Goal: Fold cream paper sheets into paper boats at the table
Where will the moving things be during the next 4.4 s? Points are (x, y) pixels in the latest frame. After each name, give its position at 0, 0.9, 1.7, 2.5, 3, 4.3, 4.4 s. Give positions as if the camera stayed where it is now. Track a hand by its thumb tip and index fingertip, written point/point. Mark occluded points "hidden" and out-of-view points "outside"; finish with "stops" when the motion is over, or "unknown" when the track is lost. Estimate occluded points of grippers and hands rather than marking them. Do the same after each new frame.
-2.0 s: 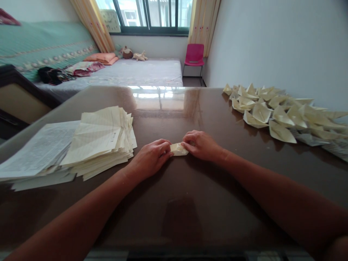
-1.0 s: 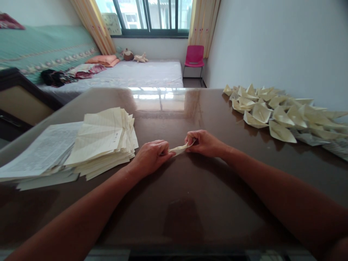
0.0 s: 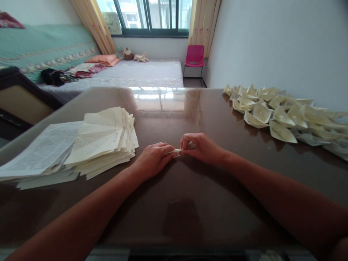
cream paper boat: (178, 151) (179, 149) (177, 147) (179, 146) (183, 149) (231, 138) (241, 124)
left hand: (176, 155)/(175, 155) (175, 152)/(174, 153) (171, 151)/(174, 148) (172, 153)/(171, 156) (174, 154)/(174, 158) (168, 145)/(171, 141) (170, 147)/(173, 143)
right hand: (181, 153)/(185, 152) (183, 149)/(180, 152) (185, 147)/(183, 150) (184, 148)/(186, 145) (186, 152)/(183, 148) (235, 140)/(236, 141) (243, 129)/(243, 131)

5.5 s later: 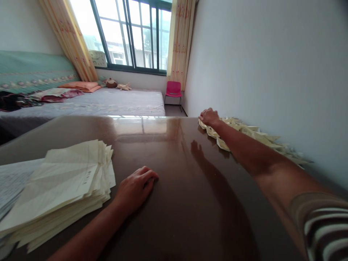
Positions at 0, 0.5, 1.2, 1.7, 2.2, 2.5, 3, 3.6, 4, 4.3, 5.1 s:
cream lined paper sheet: (59, 178) (59, 178) (71, 172) (160, 166) (167, 167) (170, 169) (171, 164) stops
left hand: (152, 180)/(157, 180) (150, 189)/(155, 188) (69, 197)/(74, 187) (151, 183)/(152, 182) (158, 178)/(166, 173) (161, 189)/(163, 184) (159, 173)/(163, 165) (160, 172)/(162, 169) (161, 172)/(162, 168) (161, 175)/(166, 169) (173, 190)/(177, 172)
right hand: (194, 122)/(195, 118) (168, 166)/(165, 156) (171, 165)/(166, 158) (171, 175)/(165, 152) (182, 177)/(175, 177) (184, 176)/(181, 178) (179, 164)/(178, 150) (178, 163)/(176, 162) (179, 163)/(177, 161) (179, 163)/(178, 160) (166, 189)/(163, 167)

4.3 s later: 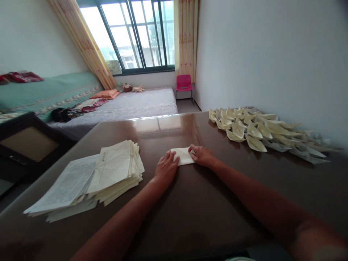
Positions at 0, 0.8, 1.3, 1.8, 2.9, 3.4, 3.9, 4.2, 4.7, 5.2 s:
cream lined paper sheet: (183, 156) (183, 154) (183, 153) (183, 153) (178, 151) (180, 151) (181, 151) stops
left hand: (177, 163)/(181, 159) (187, 175)/(190, 161) (181, 172)/(184, 164) (180, 168)/(181, 163) (175, 163)/(178, 158) (175, 160)/(179, 157) (178, 163)/(179, 160) stops
right hand: (192, 154)/(190, 152) (181, 173)/(178, 157) (187, 183)/(189, 159) (193, 165)/(195, 162) (190, 160)/(183, 153) (190, 163)/(183, 148) (188, 153)/(188, 157) (186, 151)/(187, 151) stops

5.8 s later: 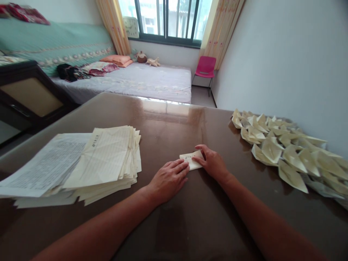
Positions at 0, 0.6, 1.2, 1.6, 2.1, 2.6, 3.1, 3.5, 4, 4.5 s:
cream lined paper sheet: (191, 160) (190, 161) (191, 161) (190, 160) (188, 163) (186, 156) (188, 152) (192, 155) (188, 157) (186, 156)
left hand: (187, 179)/(192, 169) (186, 177)/(191, 169) (187, 179)/(190, 170) (185, 174)/(189, 169) (181, 165)/(184, 165) (179, 162)/(177, 158) (180, 161)/(180, 154) (178, 161)/(179, 148) (183, 168)/(184, 167) (182, 172)/(187, 170)
right hand: (194, 156)/(196, 148) (190, 191)/(189, 160) (200, 172)/(196, 159) (198, 165)/(193, 161) (194, 162)/(190, 163) (198, 158)/(191, 154) (197, 154)/(195, 142) (198, 150)/(197, 141) (196, 160)/(195, 146) (195, 172)/(190, 172)

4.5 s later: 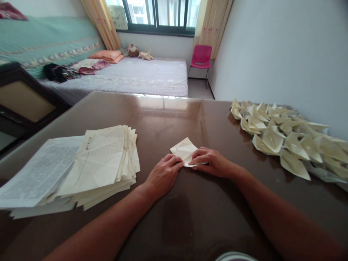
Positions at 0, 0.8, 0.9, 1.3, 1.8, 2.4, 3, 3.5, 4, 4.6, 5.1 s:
left hand: (182, 169)/(187, 166) (179, 169)/(184, 163) (180, 171)/(186, 163) (180, 172)/(186, 165) (180, 173)/(186, 166) (181, 171)/(186, 164) (183, 171)/(188, 163) (185, 174)/(191, 165) (185, 174)/(191, 164) (172, 168)/(179, 160) (173, 157)/(174, 144)
right hand: (195, 168)/(191, 168) (193, 159)/(200, 164) (193, 159)/(200, 164) (194, 158)/(200, 163) (193, 159)/(200, 163) (193, 159)/(200, 163) (192, 159)/(200, 161) (195, 166)/(191, 163) (201, 168)/(198, 168) (197, 153)/(193, 152) (191, 158)/(184, 154)

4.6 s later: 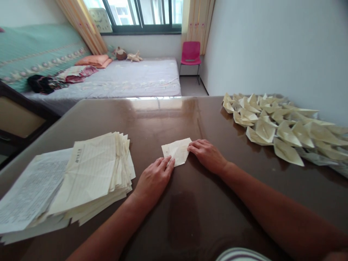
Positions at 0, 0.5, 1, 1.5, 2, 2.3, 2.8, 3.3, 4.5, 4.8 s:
cream lined paper sheet: (177, 152) (173, 154) (179, 161) (177, 162) (175, 157) stops
left hand: (168, 170)/(175, 161) (168, 159)/(168, 146) (182, 182)/(184, 167) (185, 183)/(188, 175) (175, 170)/(177, 171) (176, 169)/(175, 170) (172, 164)/(170, 155) (173, 164)/(172, 156) (171, 168)/(177, 159) (172, 168)/(177, 159)
right hand: (192, 152)/(188, 152) (186, 158)/(179, 155) (189, 157)/(180, 154) (188, 159)/(179, 156) (189, 167)/(186, 165) (185, 164)/(186, 166) (182, 162)/(186, 164) (183, 162)/(186, 164) (188, 161)/(189, 159) (186, 171)/(178, 165)

